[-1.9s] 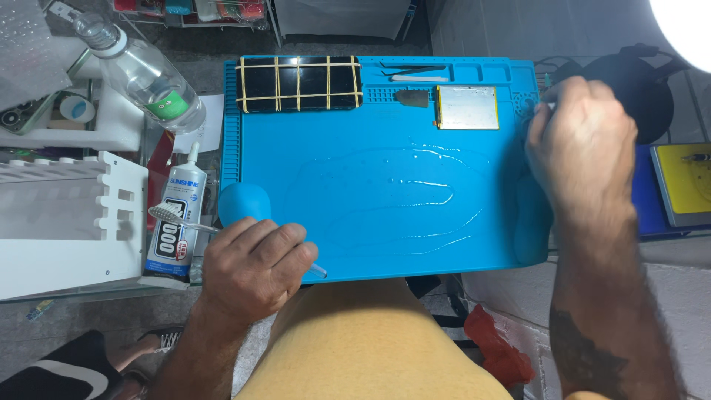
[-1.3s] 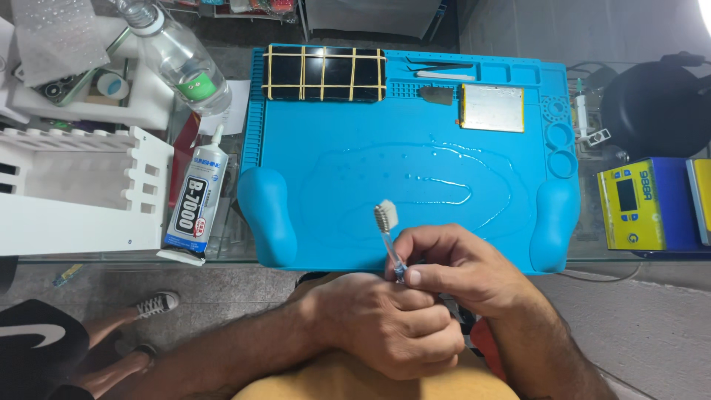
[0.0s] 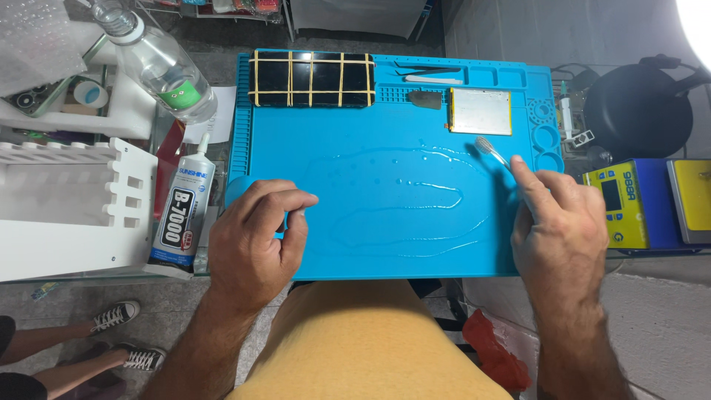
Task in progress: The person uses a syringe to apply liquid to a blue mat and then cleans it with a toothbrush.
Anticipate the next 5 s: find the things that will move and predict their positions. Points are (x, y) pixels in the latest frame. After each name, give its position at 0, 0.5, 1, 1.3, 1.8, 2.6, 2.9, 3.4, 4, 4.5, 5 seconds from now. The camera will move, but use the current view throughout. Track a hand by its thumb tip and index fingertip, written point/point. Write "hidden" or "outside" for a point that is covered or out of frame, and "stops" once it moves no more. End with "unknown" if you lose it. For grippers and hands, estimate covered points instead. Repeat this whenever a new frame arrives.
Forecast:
clear-handled toothbrush: (513, 172) (481, 187) (500, 157) (488, 166) (477, 188) (482, 207) (488, 203) (479, 207) (440, 191) (433, 175) (441, 142)
left hand: (298, 205)/(313, 199) (300, 208)/(315, 205) (304, 209)/(319, 206) (307, 213)/(320, 206) (310, 217)/(323, 208) (300, 208)/(315, 205) (299, 212)/(313, 208) (303, 214)/(318, 209) (311, 219)/(324, 212) (311, 219)/(323, 212) (305, 219)/(318, 213)
right hand: (529, 194)/(516, 160) (499, 209)/(483, 181) (522, 180)/(502, 151) (507, 191)/(491, 163) (498, 215)/(478, 181) (516, 238)/(483, 197) (518, 221)/(488, 194) (501, 230)/(479, 202) (464, 212)/(438, 185) (461, 192)/(430, 170) (469, 163)/(443, 136)

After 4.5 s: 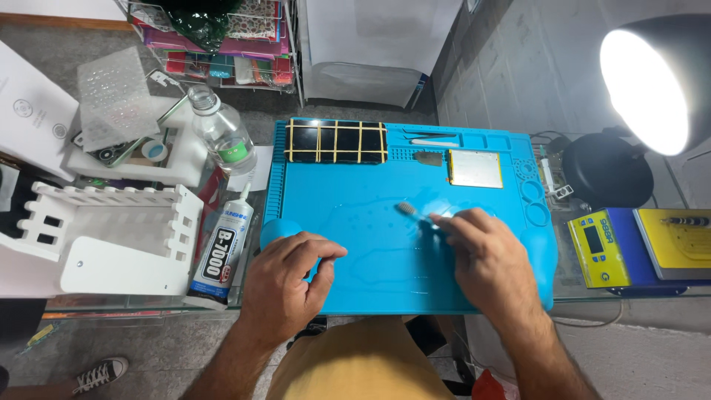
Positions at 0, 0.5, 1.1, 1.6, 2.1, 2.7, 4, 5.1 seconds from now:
clear-handled toothbrush: (434, 222) (440, 195) (408, 195) (366, 223) (371, 195) (342, 257) (400, 222) (394, 258)
left hand: (331, 258)/(342, 252) (328, 257)/(339, 253) (326, 251)/(337, 248) (305, 244)/(319, 235) (297, 240)/(312, 229) (292, 240)/(307, 226) (304, 243)/(310, 236) (311, 245)/(314, 238)
right hand: (459, 237)/(432, 219) (465, 212)/(441, 190) (426, 208)/(405, 200) (386, 231)/(366, 224) (391, 205)/(372, 198) (363, 263)/(344, 262) (425, 235)/(398, 219) (422, 273)/(392, 257)

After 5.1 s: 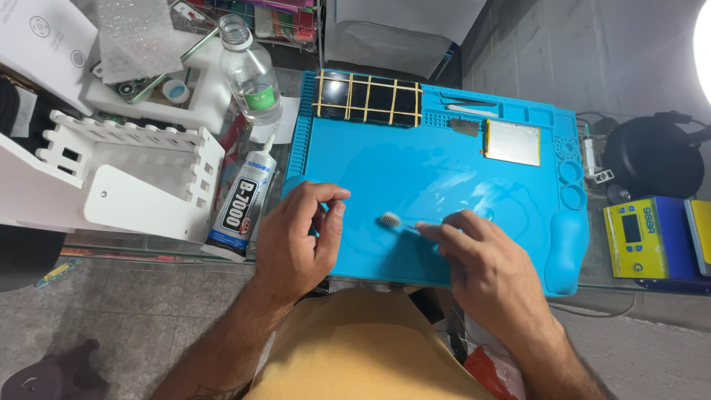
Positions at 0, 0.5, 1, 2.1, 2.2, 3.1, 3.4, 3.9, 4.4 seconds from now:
clear-handled toothbrush: (421, 229) (470, 184) (441, 232) (507, 211) (476, 231) (520, 228) (577, 242) (545, 229) (559, 226)
right hand: (449, 247)/(419, 228) (489, 201)/(472, 185) (468, 250)/(440, 231) (523, 231)/(507, 206) (497, 252)/(474, 227) (534, 256)/(527, 225) (603, 288)/(584, 234) (557, 262)/(550, 224) (566, 257)/(563, 220)

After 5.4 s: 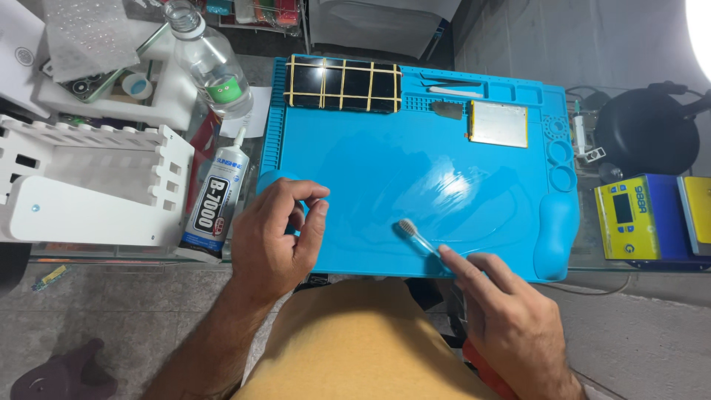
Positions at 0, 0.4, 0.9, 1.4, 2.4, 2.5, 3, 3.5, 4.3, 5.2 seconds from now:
clear-handled toothbrush: (440, 257) (416, 266) (426, 238) (438, 218) (449, 203) (398, 253) (453, 205) (379, 267) (398, 207) (369, 209)
left hand: (323, 204)/(325, 196) (321, 205)/(323, 195) (320, 204)/(322, 195) (318, 204)/(320, 196) (319, 205)/(323, 196) (320, 204)/(324, 196) (320, 203)/(322, 195) (319, 201)/(323, 193) (314, 200)/(320, 191) (307, 199)/(317, 190)
right hand: (463, 283)/(443, 248) (439, 291)/(418, 257) (453, 262)/(428, 233) (456, 243)/(440, 212) (468, 229)/(451, 198) (429, 276)/(401, 245) (473, 229)/(455, 199) (413, 286)/(381, 260) (427, 225)/(401, 202) (403, 219)/(370, 203)

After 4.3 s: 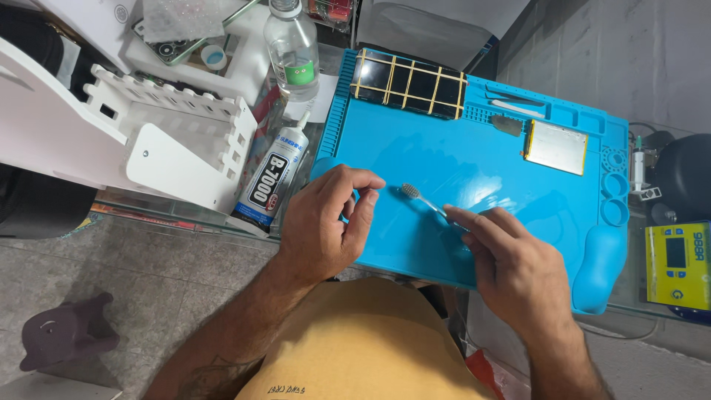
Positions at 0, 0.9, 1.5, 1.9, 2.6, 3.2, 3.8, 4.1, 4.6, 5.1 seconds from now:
clear-handled toothbrush: (446, 216) (416, 213) (426, 256) (433, 267) (490, 239) (509, 251) (484, 294) (512, 283) (532, 292) (493, 292)
right hand: (473, 238)/(449, 212) (449, 228)/(418, 207) (464, 265)/(431, 244) (473, 280)/(437, 260) (513, 260)/(494, 235) (528, 276)/(510, 249) (514, 316)/(488, 286) (533, 310)/(518, 276) (552, 319)/(541, 286) (517, 317)/(498, 285)

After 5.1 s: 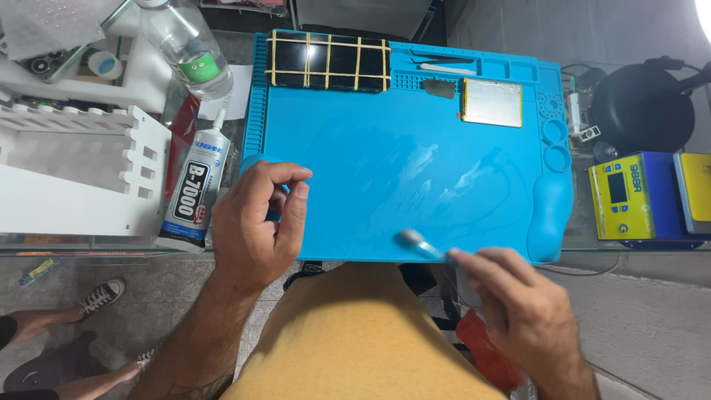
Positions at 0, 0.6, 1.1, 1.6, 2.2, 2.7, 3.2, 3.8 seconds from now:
clear-handled toothbrush: (450, 260) (456, 266) (430, 243) (408, 245) (467, 283) (453, 281) (348, 278) (342, 291)
left hand: (302, 186)/(306, 178) (302, 190)/(309, 178) (302, 188)/(308, 178) (303, 188)/(309, 180) (305, 192)/(317, 186) (301, 201)/(316, 196) (297, 198)/(315, 193) (300, 198)/(314, 188)
right hand: (476, 280)/(454, 252) (481, 286)/(461, 258) (451, 259)/(431, 234) (432, 259)/(407, 237) (484, 306)/(469, 276) (471, 301)/(460, 275) (379, 294)/(350, 273) (373, 305)/(345, 288)

